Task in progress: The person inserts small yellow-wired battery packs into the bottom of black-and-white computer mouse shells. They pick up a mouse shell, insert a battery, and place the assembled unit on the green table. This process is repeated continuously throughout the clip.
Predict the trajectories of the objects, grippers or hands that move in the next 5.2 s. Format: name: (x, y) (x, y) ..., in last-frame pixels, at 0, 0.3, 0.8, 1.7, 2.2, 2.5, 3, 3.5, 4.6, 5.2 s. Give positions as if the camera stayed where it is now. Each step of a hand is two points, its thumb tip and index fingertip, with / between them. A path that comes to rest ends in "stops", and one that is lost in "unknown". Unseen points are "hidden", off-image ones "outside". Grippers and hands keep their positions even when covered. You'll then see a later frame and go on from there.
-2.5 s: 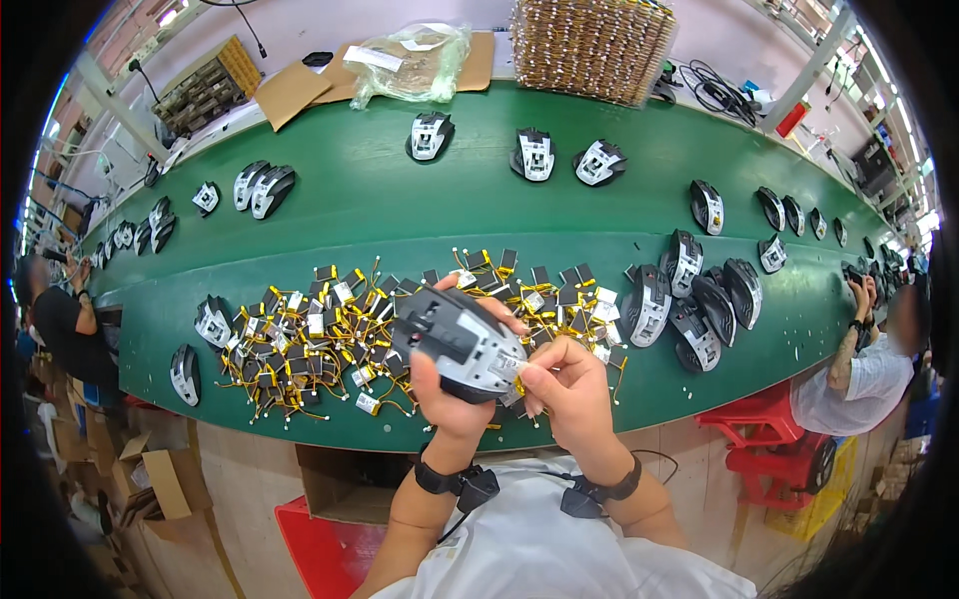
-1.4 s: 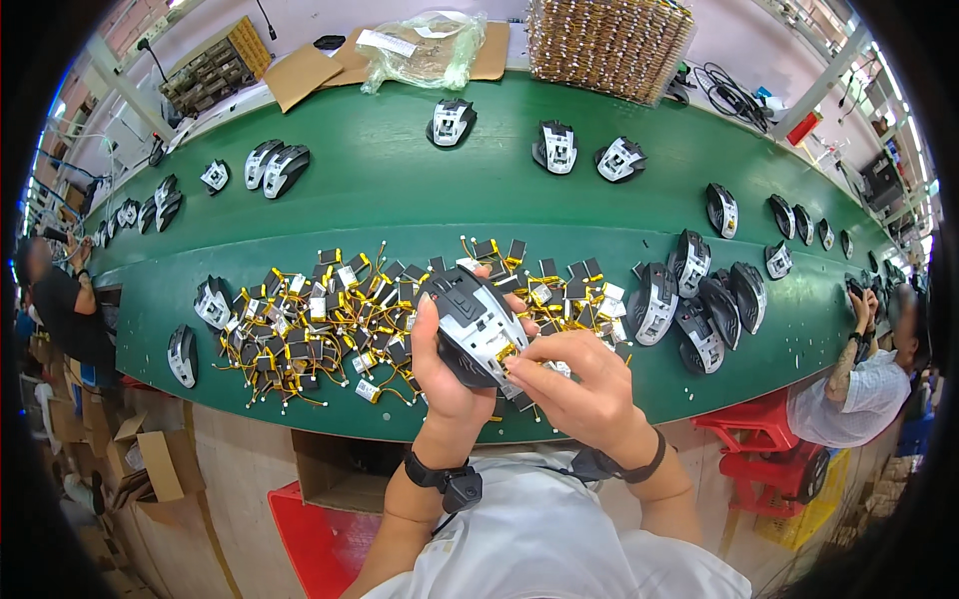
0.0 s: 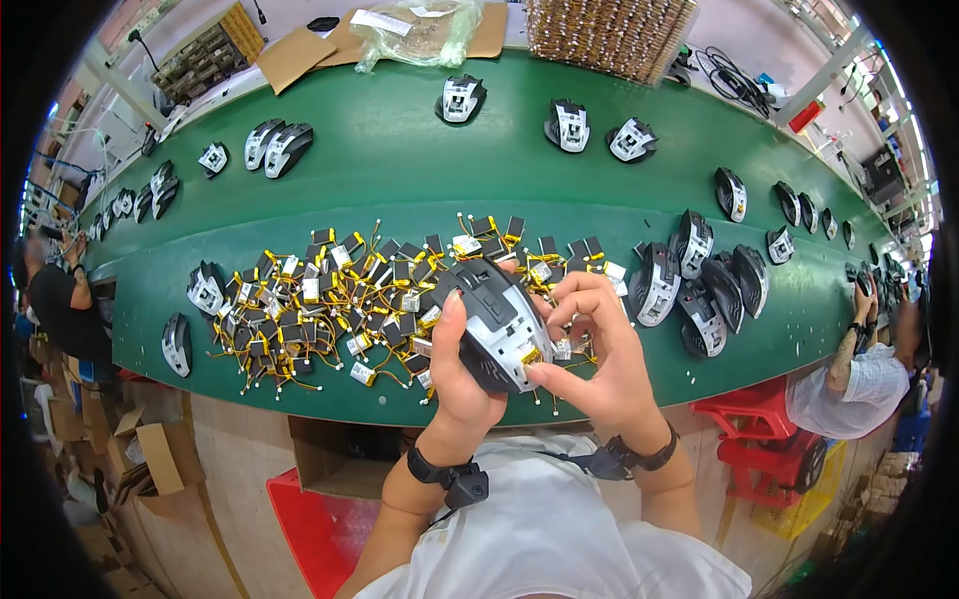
black-and-white mouse shell: (494, 325) (526, 344) (531, 334) (722, 169) (723, 192) stops
black-and-white mouse shell: (631, 141) (631, 141) (631, 141) (631, 141) (631, 141) (618, 189) (574, 319) (533, 318) (505, 343) (478, 325)
small yellow-wired battery pack: (526, 353) (542, 381) (544, 369) hidden hidden hidden hidden hidden hidden hidden
small yellow-wired battery pack: hidden hidden hidden hidden hidden hidden hidden hidden (559, 373) (541, 353)
left hand: (445, 298)/(511, 267) (490, 303)/(555, 300) (495, 290)/(552, 293) (469, 299)/(479, 256) (430, 329)/(438, 281) (424, 329)/(434, 288) (399, 313)/(456, 261) (401, 355)/(475, 300) (463, 346)/(527, 304) (448, 360)/(508, 286)
right hand: (533, 377)/(546, 320) (542, 388)/(533, 274) (549, 384)/(530, 270) (709, 188)/(703, 143) (624, 139)/(641, 135) (604, 135)/(626, 121) (488, 353)/(480, 288) (567, 301)/(580, 288) (582, 354)/(559, 337) (565, 354)/(552, 379)

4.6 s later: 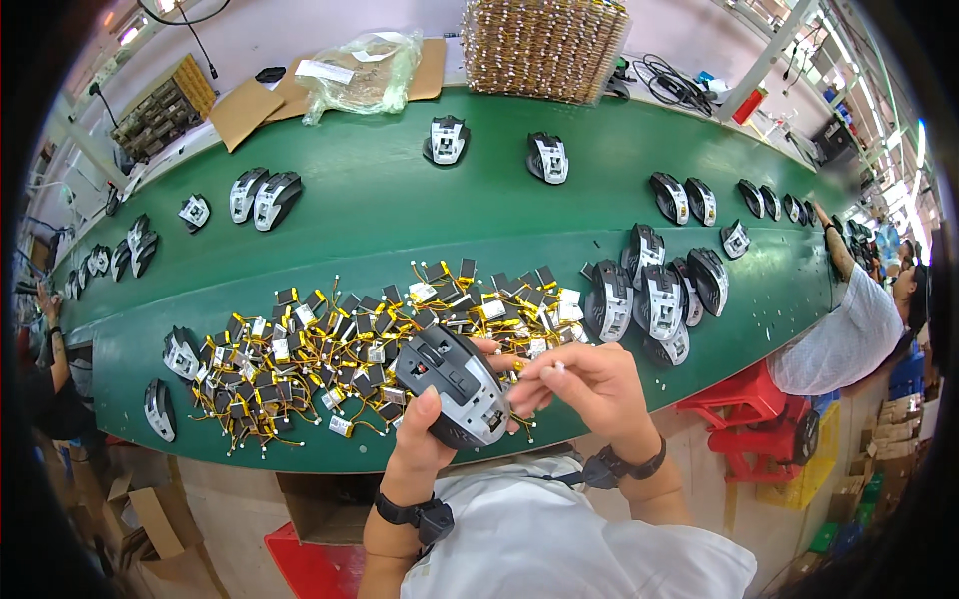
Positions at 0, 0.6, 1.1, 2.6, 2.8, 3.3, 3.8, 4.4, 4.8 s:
black-and-white mouse shell: (453, 386) (427, 378) (427, 395) (449, 379) (442, 377) (461, 365) (459, 370) (439, 381) (441, 389)
small yellow-wired battery pack: (524, 404) (506, 387) (518, 376) hidden hidden hidden (528, 426) (535, 405) (540, 390)
left hand: (426, 391)/(488, 341) (411, 406)/(465, 326) (400, 417)/(463, 339) (398, 346)/(459, 329) (387, 345)/(453, 325) (409, 343)/(465, 326) (397, 359)/(421, 302) (362, 373)/(419, 313) (362, 392)/(421, 318)
right hand: (544, 383)/(520, 370) (528, 386)/(521, 410) (517, 358)/(524, 346) (509, 419)/(504, 408) (500, 423)/(493, 408) (502, 420)/(508, 394) (518, 394)/(491, 413) (494, 413)/(477, 425) (490, 425)/(474, 433)

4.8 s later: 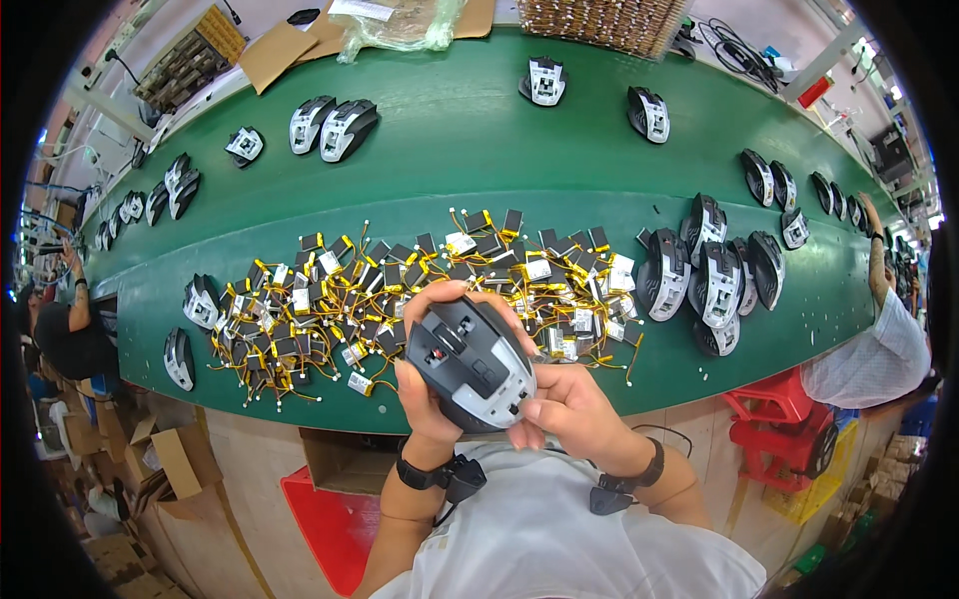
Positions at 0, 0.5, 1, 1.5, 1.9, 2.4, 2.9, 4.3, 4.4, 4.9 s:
black-and-white mouse shell: (470, 364) (466, 359) (443, 355) (430, 362) (419, 380) (437, 346) (452, 361) (453, 355) (456, 356) (482, 374)
small yellow-wired battery pack: (581, 374) (593, 353) (556, 380) (519, 375) (509, 387) (489, 374) (509, 381) (500, 375) (500, 376) (511, 398)
left hand: (379, 363)/(455, 278) (374, 334)/(446, 269) (362, 322)/(436, 258) (349, 338)/(418, 261) (356, 380)/(417, 269) (371, 310)/(440, 259) (383, 317)/(467, 266) (380, 305)/(455, 257) (383, 306)/(459, 259) (405, 303)/(492, 274)
right hand: (520, 404)/(502, 409) (598, 360)/(597, 311) (529, 397)/(554, 338) (525, 385)/(523, 365) (517, 381)/(525, 369) (501, 398)/(503, 378) (517, 387)/(533, 373) (524, 409)/(509, 398) (523, 409)/(515, 400) (520, 404)/(501, 322)

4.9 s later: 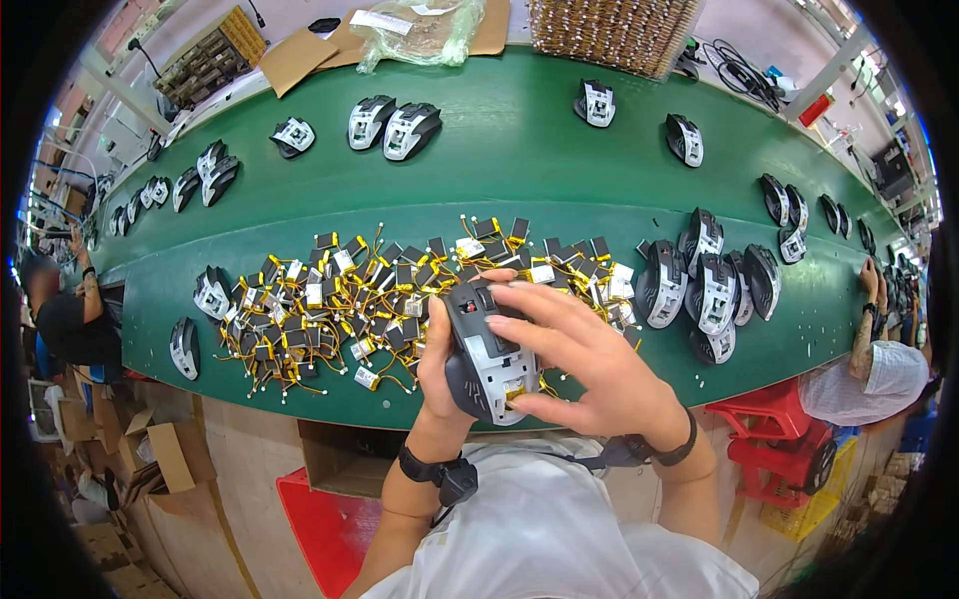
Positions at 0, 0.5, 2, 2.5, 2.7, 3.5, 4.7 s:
black-and-white mouse shell: (491, 350) (536, 306) (743, 202) stops
black-and-white mouse shell: (683, 139) (683, 139) (506, 264) (432, 351) (423, 353) (447, 339) (465, 347)
small yellow-wired battery pack: hidden hidden hidden (539, 273) (541, 273) (513, 386) hidden
left hand: (417, 297)/(500, 273) (431, 301)/(459, 246) (466, 340)/(456, 269) (379, 345)/(441, 292) (370, 353)/(429, 292) (395, 332)/(453, 276) (404, 310)/(482, 291)
right hand: (522, 396)/(508, 314) (535, 388)/(513, 273) (534, 315)/(508, 216) (547, 268)/(558, 257) (550, 254)/(556, 252) (519, 362)/(515, 339) (523, 401)/(501, 383)

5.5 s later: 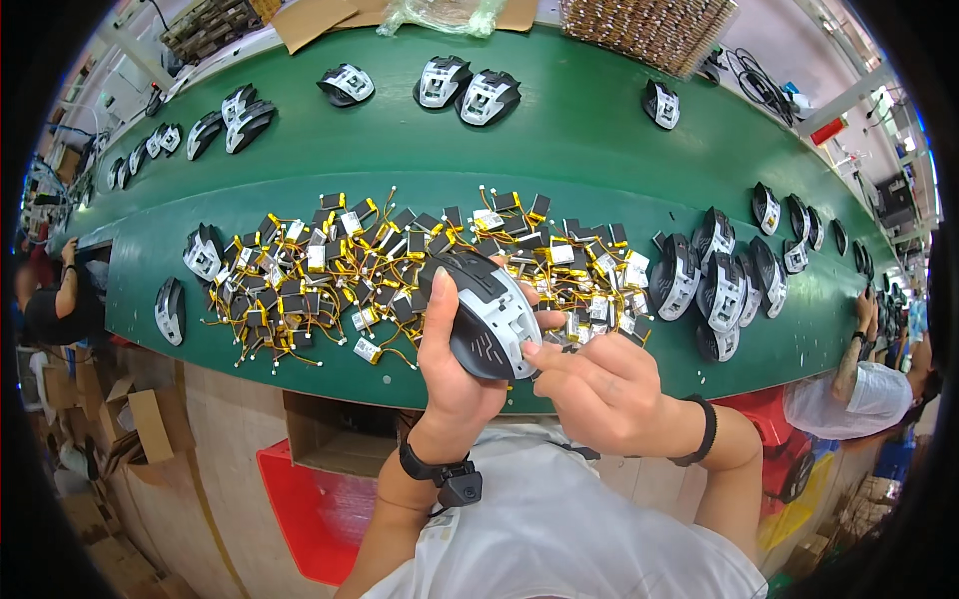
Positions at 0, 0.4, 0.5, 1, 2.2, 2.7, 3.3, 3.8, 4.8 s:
black-and-white mouse shell: (482, 314) (470, 317) (476, 322) (480, 334) (474, 310) (466, 311) (457, 306) (469, 305) (498, 313)
small yellow-wired battery pack: hidden (567, 355) hidden hidden (562, 364) (557, 349) (521, 351) (503, 349) (527, 354)
left hand: (419, 278)/(504, 261) (416, 348)/(490, 233) (417, 358)/(496, 240) (414, 376)/(509, 252) (403, 319)/(486, 234) (420, 333)/(475, 233) (391, 328)/(470, 233) (397, 288)/(501, 245) (426, 278)/(531, 251)
right hand: (557, 389)/(553, 376) (564, 372)/(556, 321) (540, 379)/(517, 355) (534, 389)/(507, 380) (569, 360)/(573, 312) (547, 358)/(547, 332) (518, 374)/(535, 339) (511, 372)/(519, 340) (546, 384)/(548, 361)

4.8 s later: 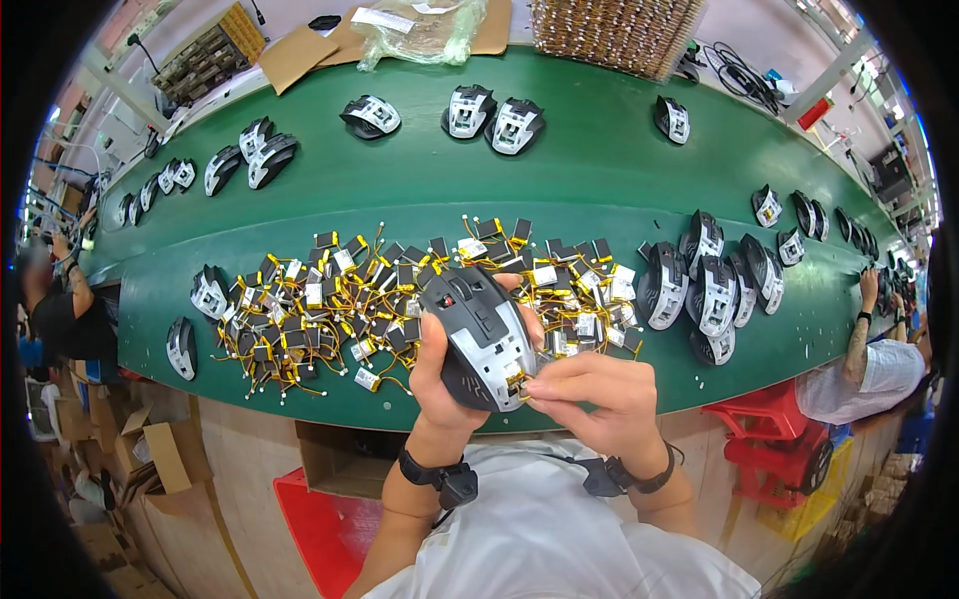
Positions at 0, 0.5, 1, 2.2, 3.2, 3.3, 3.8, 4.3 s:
black-and-white mouse shell: (479, 338) (463, 329) (466, 333) (644, 174) (734, 190) stops
black-and-white mouse shell: (671, 120) (671, 120) (671, 120) (671, 120) (661, 102) (647, 72) (425, 335) (441, 336)
small yellow-wired battery pack: (512, 374) (495, 349) (501, 364) hidden hidden hidden hidden hidden
left hand: (409, 311)/(510, 275) (395, 309)/(476, 275) (393, 305)/(498, 269) (499, 307)/(506, 250) (433, 308)/(437, 269) (443, 310)/(442, 262) (365, 329)/(446, 270) (397, 328)/(468, 278)
right hand: (534, 402)/(532, 380) (522, 397)/(505, 362) (549, 391)/(526, 377) (668, 187)/(656, 166) (666, 98)/(673, 98) (635, 70)/(642, 63) (603, 272)/(600, 246) (607, 270)/(603, 262)

